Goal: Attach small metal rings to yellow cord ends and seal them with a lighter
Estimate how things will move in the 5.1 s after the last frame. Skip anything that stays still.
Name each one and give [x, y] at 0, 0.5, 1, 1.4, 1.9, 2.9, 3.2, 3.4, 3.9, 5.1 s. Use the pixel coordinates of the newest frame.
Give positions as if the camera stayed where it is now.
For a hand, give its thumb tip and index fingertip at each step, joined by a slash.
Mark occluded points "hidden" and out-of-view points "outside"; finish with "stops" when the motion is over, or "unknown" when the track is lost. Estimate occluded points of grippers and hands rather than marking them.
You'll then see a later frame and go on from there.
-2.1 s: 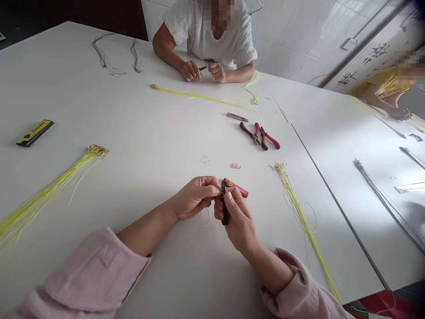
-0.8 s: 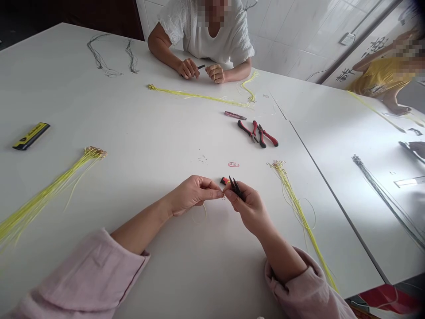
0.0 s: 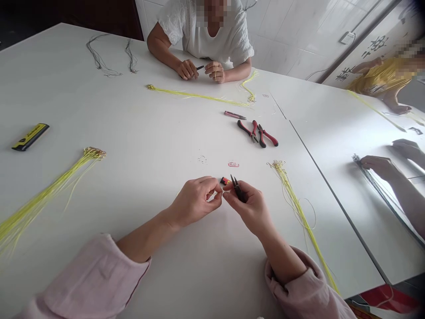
black thread snips: [237, 188] [240, 187] [225, 203] [226, 202] [225, 202] [225, 204] [227, 201] [232, 197] [240, 189] [225, 203]
yellow cord with metal ring: [220, 191] [221, 192] [209, 205] [209, 207] [208, 207] [209, 208] [210, 209] [211, 206] [223, 195] [214, 191]
left hand: [217, 195]/[216, 199] [220, 195]/[217, 198] [219, 188]/[214, 192] [221, 191]/[217, 194] [220, 190]/[216, 195] [223, 193]/[217, 196] [225, 192]/[219, 196] [225, 189]/[218, 195] [225, 194]/[220, 200] [222, 192]/[218, 197]
right hand: [226, 193]/[225, 193] [230, 189]/[230, 194] [227, 192]/[219, 195] [228, 191]/[221, 197] [228, 191]/[221, 197] [228, 193]/[224, 202] [230, 189]/[228, 199] [235, 187]/[228, 193] [230, 189]/[229, 194] [229, 191]/[220, 199]

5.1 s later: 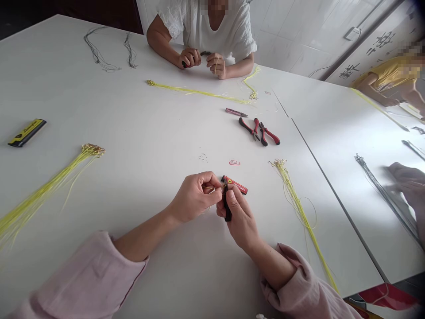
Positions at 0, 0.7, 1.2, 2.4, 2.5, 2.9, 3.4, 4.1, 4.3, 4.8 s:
black thread snips: [226, 202] [235, 195] [243, 188] [226, 202] [227, 202] [227, 202] [226, 202] [226, 202] [226, 202] [229, 200]
yellow cord with metal ring: [215, 190] [211, 206] stops
right hand: [231, 190]/[220, 198] [239, 183]/[226, 188] [234, 187]/[232, 191] [233, 191]/[222, 195] [233, 191]/[223, 194] [233, 191]/[222, 196] [233, 191]/[223, 198] [231, 191]/[223, 198] [230, 191]/[223, 198] [233, 188]/[225, 197]

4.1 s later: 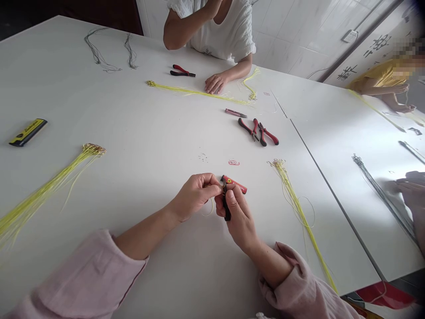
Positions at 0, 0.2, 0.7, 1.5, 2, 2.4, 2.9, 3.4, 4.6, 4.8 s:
black thread snips: [225, 201] [225, 202] [229, 200] [226, 203] [226, 203] [226, 203] [227, 202] [239, 193] [255, 173] [253, 167]
right hand: [230, 191]/[222, 197] [229, 191]/[222, 198] [232, 187]/[225, 197] [228, 190]/[225, 204] [229, 189]/[224, 202] [229, 189]/[226, 203] [229, 189]/[227, 202] [237, 185]/[228, 186] [243, 174]/[243, 172] [248, 167]/[248, 161]

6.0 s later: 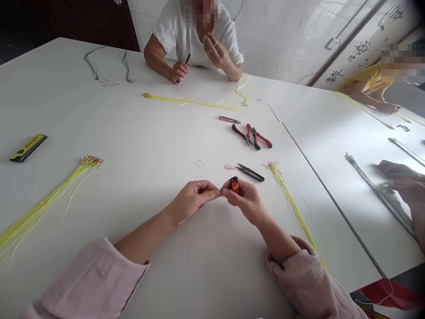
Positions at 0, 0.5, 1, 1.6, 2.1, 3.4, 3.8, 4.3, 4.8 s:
red lighter: [234, 186] [239, 185] [228, 192] [229, 196] [228, 196] [226, 197] [226, 197] [228, 195] [242, 189]
yellow cord with metal ring: [210, 206] [209, 206] [218, 189] [223, 194] [222, 195] [221, 194] [221, 195] [221, 194] [211, 206]
right hand: [224, 190]/[224, 193] [235, 179]/[232, 187] [232, 178]/[224, 196] [229, 188]/[227, 200] [228, 188]/[226, 202] [228, 188]/[225, 204] [227, 189]/[224, 204] [231, 184]/[225, 201] [225, 190]/[223, 191]

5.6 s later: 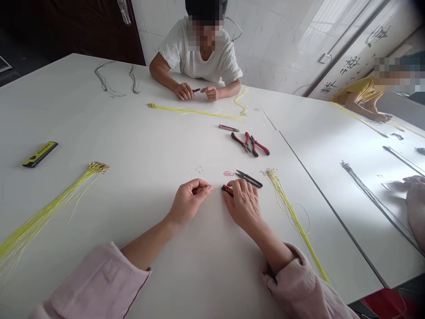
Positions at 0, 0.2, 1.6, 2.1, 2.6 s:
red lighter: [228, 191] [230, 195] hidden hidden [232, 198]
yellow cord with metal ring: [206, 208] [206, 210] outside hidden hidden
right hand: [227, 193]/[227, 188] [222, 193]/[220, 189] [104, 169]/[110, 168] [113, 158]/[110, 159] [255, 100]/[254, 104]

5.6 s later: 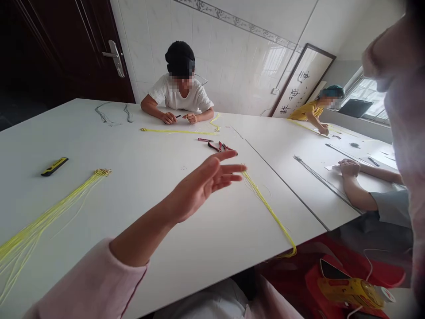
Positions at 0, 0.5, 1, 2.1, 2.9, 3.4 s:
yellow cord with metal ring: hidden [134, 229] [142, 206] [191, 189] [191, 190] [192, 194]
left hand: [214, 158]/[237, 158] [145, 151]/[147, 154] [167, 163]/[172, 165] [186, 176]/[185, 180] [187, 179]/[188, 182] [190, 186]/[188, 189]

